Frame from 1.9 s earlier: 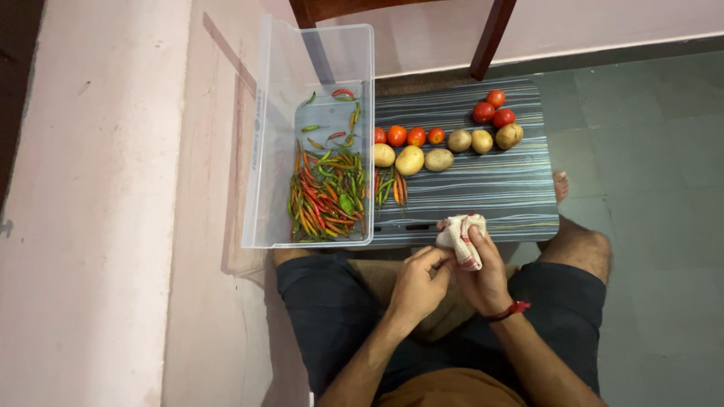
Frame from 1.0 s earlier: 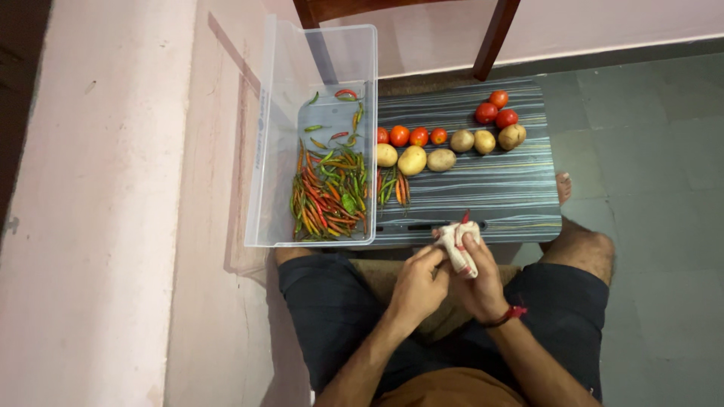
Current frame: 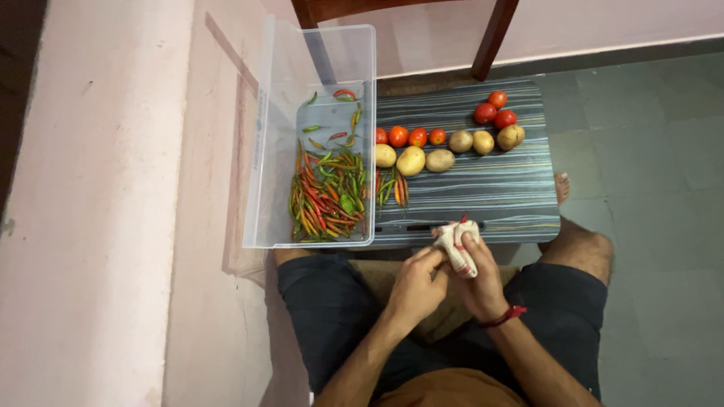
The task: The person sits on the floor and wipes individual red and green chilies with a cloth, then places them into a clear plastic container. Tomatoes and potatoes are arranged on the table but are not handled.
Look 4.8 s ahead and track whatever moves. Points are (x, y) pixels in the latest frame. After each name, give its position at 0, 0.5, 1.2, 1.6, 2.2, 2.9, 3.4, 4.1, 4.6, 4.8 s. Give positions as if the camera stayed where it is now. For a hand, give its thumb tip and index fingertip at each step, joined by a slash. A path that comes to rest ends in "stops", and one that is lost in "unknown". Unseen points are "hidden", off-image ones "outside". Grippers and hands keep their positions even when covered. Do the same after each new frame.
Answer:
white cloth with red stripes: (458, 245) (453, 247) (460, 240) (460, 244) (457, 242) (460, 247) (457, 242) (533, 268) (496, 272) (488, 270)
red chili: (463, 223) (458, 220) hidden hidden (464, 218) (464, 223) (432, 207) (400, 191) stops
left hand: (446, 266)/(452, 255) (443, 258)/(448, 247) (448, 266)/(453, 259) (446, 266)/(454, 254) (443, 260)/(449, 249) (445, 264)/(452, 253) (448, 266)/(455, 255) (402, 207)/(400, 204) (418, 230)/(391, 202) (435, 255)/(420, 222)
right hand: (468, 234)/(450, 225) (462, 236)/(444, 228) (473, 226)/(453, 220) (469, 229)/(454, 224) (469, 232)/(451, 226) (471, 235)/(452, 228) (470, 227)/(453, 223) (558, 249)/(540, 238) (511, 254)/(489, 252) (503, 254)/(481, 252)

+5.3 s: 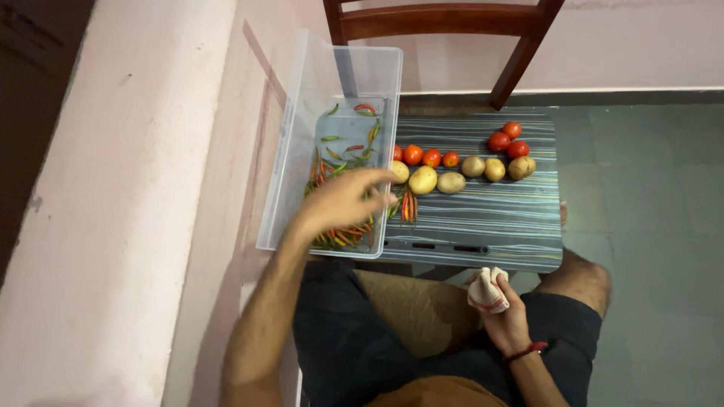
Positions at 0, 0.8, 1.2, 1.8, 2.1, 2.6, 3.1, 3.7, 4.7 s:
white cloth with red stripes: (488, 291) (479, 281) (478, 280) (477, 279) (477, 279) (476, 280) (478, 276) (487, 264) (461, 264)
left hand: (390, 203)/(391, 181) (340, 170)/(342, 164) (340, 169)/(343, 164) (338, 168)/(339, 167) (338, 163)/(342, 159) (336, 163)/(335, 159) (447, 241)/(449, 226) (465, 279)/(474, 270) (454, 270)/(450, 252)
right hand: (502, 276)/(483, 273) (491, 267)/(473, 263) (489, 266)/(472, 263) (488, 266)/(471, 263) (488, 266)/(472, 262) (488, 267)/(471, 263) (509, 266)/(484, 256) (501, 264)/(483, 244) (469, 256)/(456, 246)

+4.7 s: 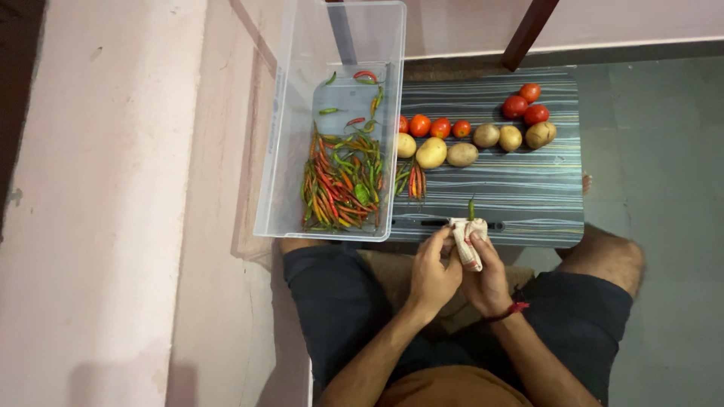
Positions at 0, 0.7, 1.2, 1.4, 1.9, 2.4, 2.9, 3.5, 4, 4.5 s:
white cloth with red stripes: (467, 241) (471, 236) (466, 246) (467, 251) (465, 255) stops
green chili: (471, 214) (464, 220) (459, 224) (458, 228) (457, 230) (454, 231) (456, 232) (457, 223) stops
left hand: (460, 247)/(455, 228) (459, 225)/(451, 200) (456, 210)/(456, 199) (459, 217)/(459, 204) (455, 217)/(457, 210) (454, 211)/(455, 202) (458, 213)/(459, 203) stops
right hand: (475, 232)/(461, 222) (472, 228)/(461, 221) (468, 237)/(455, 231) (469, 242)/(454, 236) (467, 243)/(453, 240) (467, 248)/(451, 249) (470, 247)/(451, 248) (472, 235)/(451, 237) stops

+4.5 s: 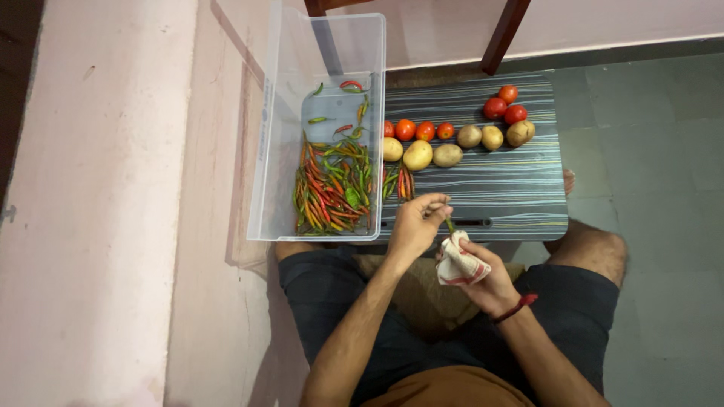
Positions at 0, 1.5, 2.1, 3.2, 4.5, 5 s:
white cloth with red stripes: (459, 260) (461, 265) (464, 271) (473, 233) (447, 209) (449, 207)
green chili: (450, 226) (450, 232) (448, 232) (482, 215) hidden hidden
left hand: (452, 209)/(452, 200) (449, 215)/(450, 202) (443, 208)/(440, 198) (463, 242)/(458, 231) (436, 216)/(434, 207) (439, 215)/(436, 206)
right hand: (463, 240)/(445, 243) (463, 245)/(445, 248) (466, 251)/(447, 254) (481, 223)/(462, 215) (455, 194)/(431, 194) (456, 192)/(433, 191)

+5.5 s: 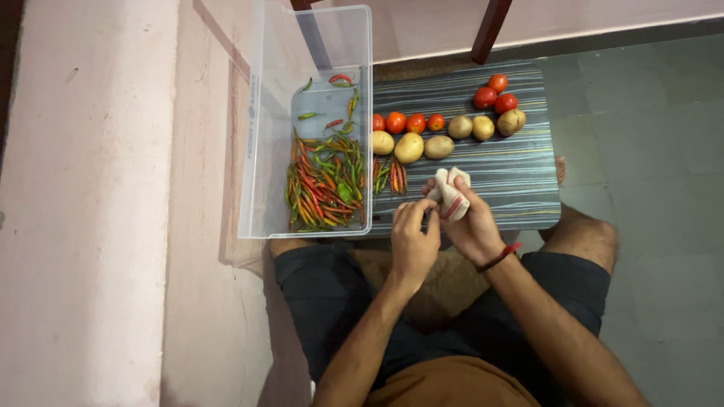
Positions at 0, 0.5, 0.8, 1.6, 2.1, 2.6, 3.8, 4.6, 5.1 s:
white cloth with red stripes: (451, 192) (448, 190) (449, 201) (450, 197) (449, 198) (444, 200) (471, 182) (489, 191) (472, 201)
green chili: hidden hidden hidden hidden hidden hidden (448, 200) (387, 180) (382, 183)
left hand: (435, 212)/(432, 203) (440, 212)/(435, 205) (433, 208)/(430, 200) (445, 217)/(442, 209) (438, 211)/(436, 199) (434, 207)/(430, 194) (434, 218)/(427, 212) (395, 194)/(392, 195) (416, 203)/(389, 190)
right hand: (461, 177)/(434, 179) (458, 172)/(433, 175) (457, 187)/(434, 185) (459, 181)/(433, 182) (455, 183)/(428, 185) (453, 184)/(427, 184) (486, 164)/(462, 161) (515, 175)/(493, 167) (500, 177)/(469, 179)

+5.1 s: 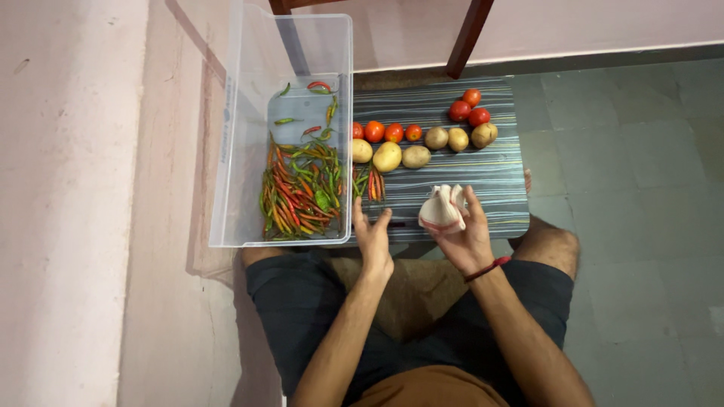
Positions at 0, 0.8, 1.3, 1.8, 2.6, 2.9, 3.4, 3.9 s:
white cloth with red stripes: (443, 210) (432, 213) (432, 215) (426, 217) (429, 219) (426, 213) (417, 235) (414, 247)
orange-yellow chili: hidden hidden hidden hidden (424, 197) (433, 197) (417, 209) (407, 220)
left hand: (389, 211)/(361, 197) (299, 148)/(303, 139) (304, 152)/(304, 151) (290, 149)/(288, 151) (420, 210)/(419, 198) (410, 232)/(417, 221) (410, 204)/(404, 188) (405, 204)/(408, 198)
right hand: (470, 188)/(441, 189) (461, 195)/(437, 192) (465, 196)/(437, 194) (459, 204)/(429, 197) (457, 220)/(426, 197) (439, 212)/(425, 200) (420, 227)/(412, 215) (414, 238)/(404, 234)

